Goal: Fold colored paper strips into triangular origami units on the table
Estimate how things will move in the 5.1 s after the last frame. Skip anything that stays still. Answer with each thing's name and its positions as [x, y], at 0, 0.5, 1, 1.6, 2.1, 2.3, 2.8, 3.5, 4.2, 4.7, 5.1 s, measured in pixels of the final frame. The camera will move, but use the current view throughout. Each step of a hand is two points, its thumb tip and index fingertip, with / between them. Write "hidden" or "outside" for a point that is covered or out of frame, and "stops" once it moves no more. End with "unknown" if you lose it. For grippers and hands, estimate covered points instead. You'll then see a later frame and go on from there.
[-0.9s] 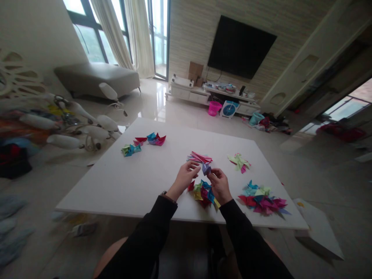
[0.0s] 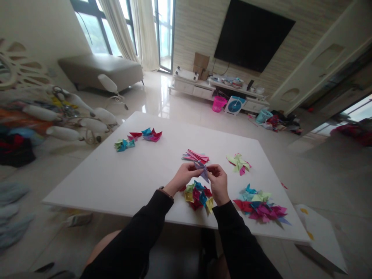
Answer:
lavender paper crane: [202, 170] [204, 179] [211, 183] [216, 185] [219, 189] [223, 191] [219, 189] [226, 194] [244, 200] stops
left hand: [205, 171]/[204, 170] [206, 181]/[205, 179] [209, 181]/[207, 182] [209, 178]/[207, 178] [210, 176]/[207, 175] [210, 176]/[206, 175] [202, 175]/[204, 173] [209, 187]/[211, 181] [198, 186]/[204, 178] [199, 188]/[204, 184] [200, 191]/[204, 190]
right hand: [204, 170]/[207, 169] [203, 179]/[205, 174] [209, 179]/[212, 176] [219, 176]/[219, 176] [210, 182]/[215, 177] [216, 182]/[220, 179] [211, 179]/[208, 182] [216, 177]/[213, 184] [242, 189]/[242, 190] [238, 189]/[237, 186] [209, 196]/[207, 195]

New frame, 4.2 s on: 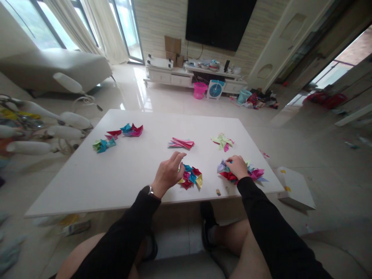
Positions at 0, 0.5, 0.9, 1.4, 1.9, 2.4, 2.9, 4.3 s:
left hand: [181, 164]/[186, 156] [183, 166]/[188, 163] [185, 169]/[189, 168] [181, 166]/[185, 165] [176, 166]/[179, 165] [172, 175]/[170, 176] [175, 179]/[173, 178] [175, 178]/[175, 178]
right hand: [226, 162]/[227, 163] [222, 162]/[221, 160] [195, 173]/[193, 172] [188, 171]/[184, 164] [197, 167]/[193, 162] [201, 171]/[200, 170] [199, 173]/[199, 171] [194, 168]/[190, 158]

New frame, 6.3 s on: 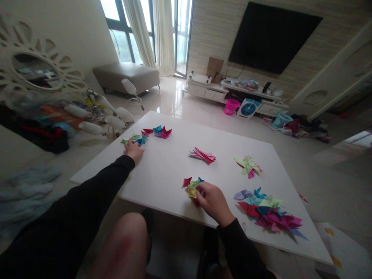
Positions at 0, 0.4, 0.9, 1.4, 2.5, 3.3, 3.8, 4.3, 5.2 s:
blue origami unit: [141, 140] [142, 141] [149, 142] [208, 183] [179, 193] [185, 193] stops
light green origami unit: [135, 137] [135, 137] [135, 137] [135, 137] [135, 137] [135, 137] [135, 137] [156, 148] [206, 173]
left hand: [144, 150]/[140, 147] [144, 150]/[143, 145] [154, 150]/[152, 146] [205, 195]/[209, 188] [183, 196]/[177, 198] [153, 164]/[152, 163] [126, 138]/[126, 140] unknown
right hand: [197, 192]/[196, 194] [198, 190]/[197, 192] [204, 187]/[202, 189] [218, 181]/[217, 172] [213, 190]/[210, 187] [210, 193]/[207, 193] [209, 187]/[207, 188] [211, 186]/[208, 187] [211, 175]/[208, 171]

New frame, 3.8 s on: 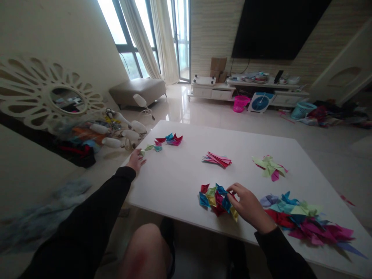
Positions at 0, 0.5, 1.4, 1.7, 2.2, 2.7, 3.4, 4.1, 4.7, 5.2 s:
light green origami unit: [149, 148] [170, 157] [223, 179] [228, 178] [224, 177] [224, 176] [229, 183] [226, 187] [219, 186] [228, 190]
right hand: [229, 195]/[226, 195] [231, 193]/[228, 194] [230, 182]/[226, 178] [230, 176]/[229, 176] [228, 177]/[231, 174] [225, 177]/[226, 178] [233, 183]/[232, 185] [227, 186]/[224, 183] [219, 189]/[217, 186] [227, 190]/[224, 188]

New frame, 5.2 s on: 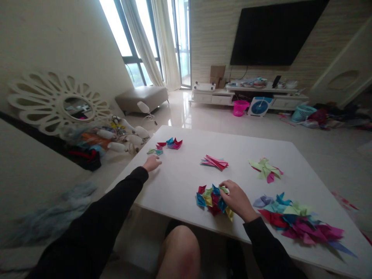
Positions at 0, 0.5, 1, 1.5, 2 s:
pale teal origami unit: [159, 152] [163, 153] [224, 184] [225, 178] [220, 178]
left hand: [162, 159]/[160, 158] [169, 158]/[168, 156] [228, 205]/[236, 192] [215, 186]/[222, 183] [218, 179]/[221, 176]
right hand: [221, 189]/[219, 188] [221, 188]/[218, 187] [232, 184]/[230, 179] [228, 177]/[229, 177] [223, 175]/[225, 177]

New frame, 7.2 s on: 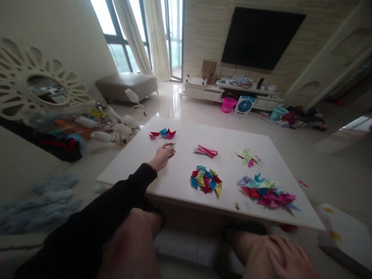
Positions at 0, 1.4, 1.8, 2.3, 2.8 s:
light green origami unit: [173, 146] [221, 168] [221, 173] [224, 181] [222, 184]
left hand: [174, 150]/[173, 145] [211, 168]/[212, 168] [209, 168]/[210, 167] [207, 164]/[208, 164] [204, 162]/[205, 162]
right hand: [268, 248]/[263, 237] [223, 167]/[221, 168] [225, 175]/[223, 177] [228, 183]/[225, 183] [229, 169]/[226, 163]

